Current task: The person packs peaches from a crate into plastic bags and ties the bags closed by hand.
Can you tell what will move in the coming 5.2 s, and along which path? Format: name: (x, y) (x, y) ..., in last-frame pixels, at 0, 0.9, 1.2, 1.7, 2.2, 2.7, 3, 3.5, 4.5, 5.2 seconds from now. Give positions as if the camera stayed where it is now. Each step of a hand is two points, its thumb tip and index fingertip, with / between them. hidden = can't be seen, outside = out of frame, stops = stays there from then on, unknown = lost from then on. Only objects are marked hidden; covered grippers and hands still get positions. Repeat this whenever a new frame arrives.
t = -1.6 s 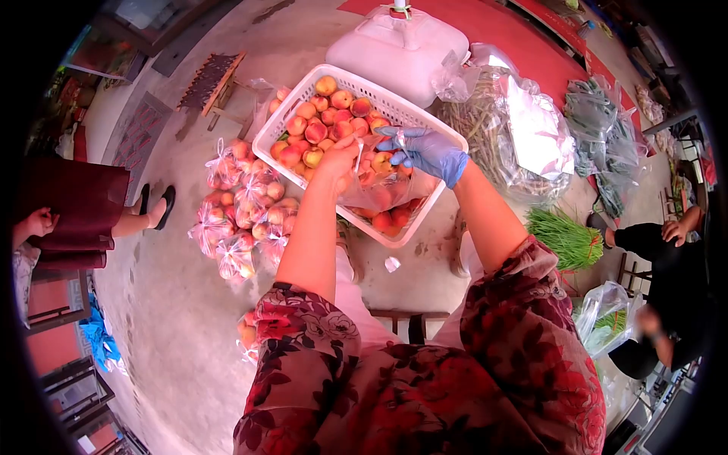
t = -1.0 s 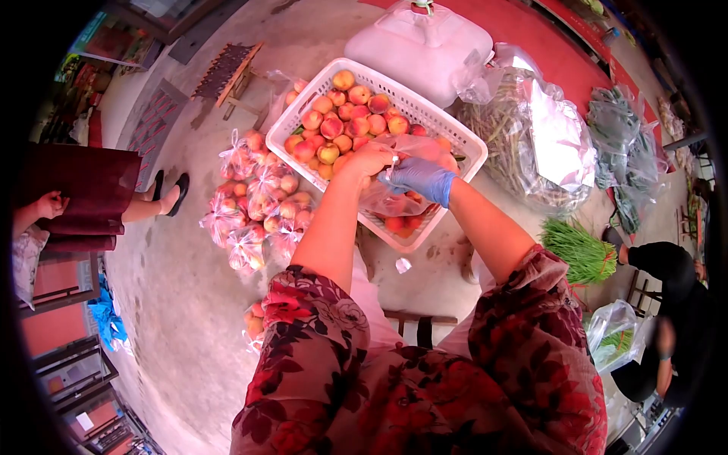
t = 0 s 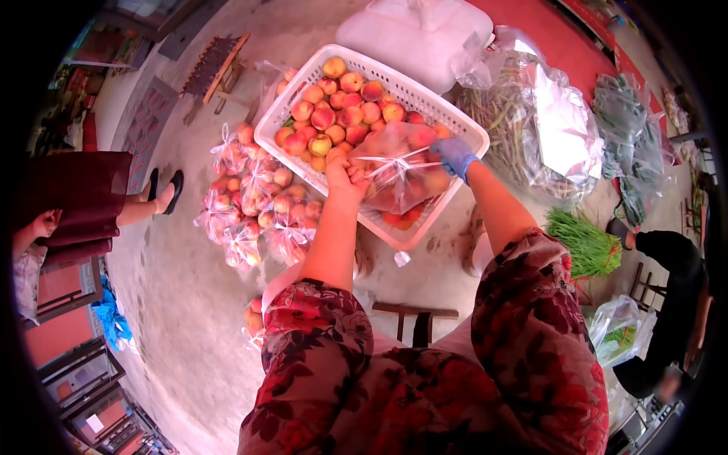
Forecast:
clear plastic bag of peaches: (400, 166) (401, 170) (404, 169) (384, 185) (271, 209) outside outside (337, 443) outside hidden
left hand: (350, 164)/(346, 167) (386, 160)/(385, 160) (382, 136)/(387, 138) (397, 139)/(396, 145) (156, 263)/(186, 285) (211, 437)/(223, 438) (272, 453)/outside (339, 442)/(347, 440) outside (484, 336)/(487, 321)
right hand: (430, 148)/(435, 155) (426, 146)/(427, 156) (414, 125)/(408, 129) (410, 153)/(410, 139) (359, 151)/(356, 144) (237, 403)/(235, 400) (294, 447)/(290, 442) outside/(317, 454) (258, 452)/(264, 446) (495, 275)/(471, 273)

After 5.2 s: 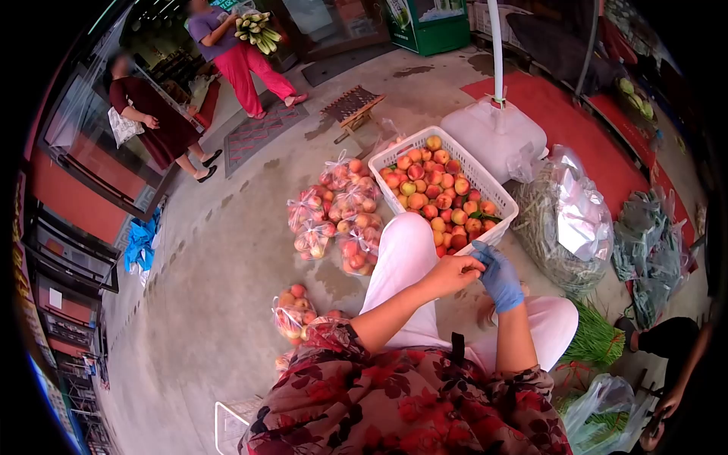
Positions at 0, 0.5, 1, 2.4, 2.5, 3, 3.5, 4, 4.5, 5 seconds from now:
white plastic crate of peaches: (441, 191) (442, 195) (442, 198) (458, 228) (455, 225) (455, 235) (449, 244) (448, 251) stops
left hand: (478, 273)/(481, 268) (453, 272)/(453, 246) (442, 262)/(449, 255) (445, 179)/(449, 177) (442, 162)/(445, 161) (430, 172)/(426, 171) (430, 172)/(427, 171) (424, 149)/(425, 158) (434, 155)/(435, 159) (435, 149)/(434, 150)
right hand: (492, 247)/(477, 243) (465, 256)/(468, 231) (473, 244)/(473, 244) (483, 178)/(487, 173) (470, 162)/(473, 157) (480, 162)/(474, 174) (481, 182)/(481, 181) (465, 171)/(464, 166) (454, 166)/(451, 157) (451, 163)/(448, 158)

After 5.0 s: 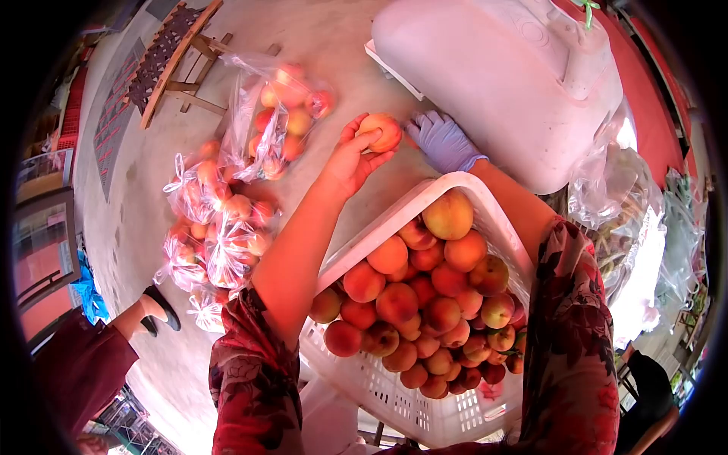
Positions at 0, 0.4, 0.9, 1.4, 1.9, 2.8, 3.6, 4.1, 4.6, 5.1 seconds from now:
yellow-orange peach: (379, 132) (475, 106) (657, 331) (648, 354) (654, 361) (653, 352) (642, 340) (676, 332) (567, 217) (589, 180)
large red-orange peach: hidden (493, 112) (602, 266) (602, 313) (613, 308) (609, 321) (626, 339) (642, 297) (617, 219) (581, 156)
empty clear plastic bag: (601, 182) (601, 182) (601, 182) (601, 182) (601, 182) hidden (581, 205) (603, 219) (576, 202) (550, 221)
large clear bag of beans: (614, 245) (614, 245) (614, 245) (614, 245) (614, 245) (593, 238) (606, 263) (612, 273) stops
left hand: (377, 129)/(372, 117) (438, 121)/(406, 59) (608, 307)/(623, 251) (602, 322)/(624, 294) (599, 326)/(609, 305) (569, 179)/(558, 187) (588, 262)/(568, 263) (592, 248)/(582, 241) (550, 211)/(536, 199) (530, 222)/(521, 212)
right hand: (421, 142)/(410, 125) (563, 114)/(512, 129) (652, 323)/(640, 288) (632, 351)/(628, 313) (646, 348)/(634, 309) (639, 349)/(627, 313) (643, 354)/(637, 327) (669, 335)/(665, 299) (549, 212)/(561, 204) (510, 254)/(509, 236)

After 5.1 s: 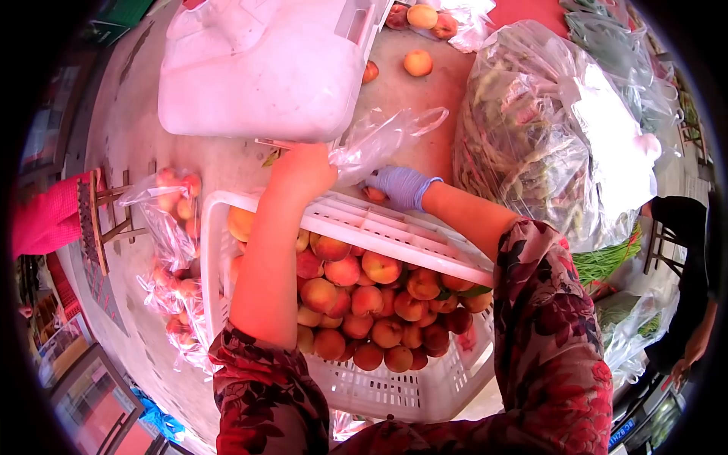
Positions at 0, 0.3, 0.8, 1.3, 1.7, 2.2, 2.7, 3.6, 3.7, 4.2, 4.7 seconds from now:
yellow-orange peach: (369, 72) hidden hidden hidden hidden (438, 74) (445, 64) (444, 72) (444, 72) (444, 72) hidden
small reddish peach: (375, 192) (428, 112) (436, 48) (436, 48) (436, 48) (436, 48) (436, 48) (436, 48) (436, 48) (436, 48) hidden
empty clear plastic bag: (375, 142) (371, 143) (363, 141) (370, 108) (377, 111) (380, 115) (374, 93) (409, 146) stops
left hand: (324, 168)/(319, 164) (320, 179)/(310, 175) (334, 165)/(323, 158) (346, 69)/(345, 65) (343, 68)/(348, 59) (351, 66)/(347, 65) (337, 77)/(328, 72) (290, 328)/(283, 309) (310, 417)/(302, 401) outside (502, 389)/(501, 379)
right hand: (378, 198)/(367, 182) (413, 115)/(429, 103) (409, 106)/(407, 99) (354, 68)/(351, 48) (342, 64)/(338, 53) (425, 74)/(442, 59) (419, 75)/(435, 52) (518, 253)/(498, 232) (522, 357)/(513, 327) (622, 280)/(625, 256) (622, 182)/(620, 186)

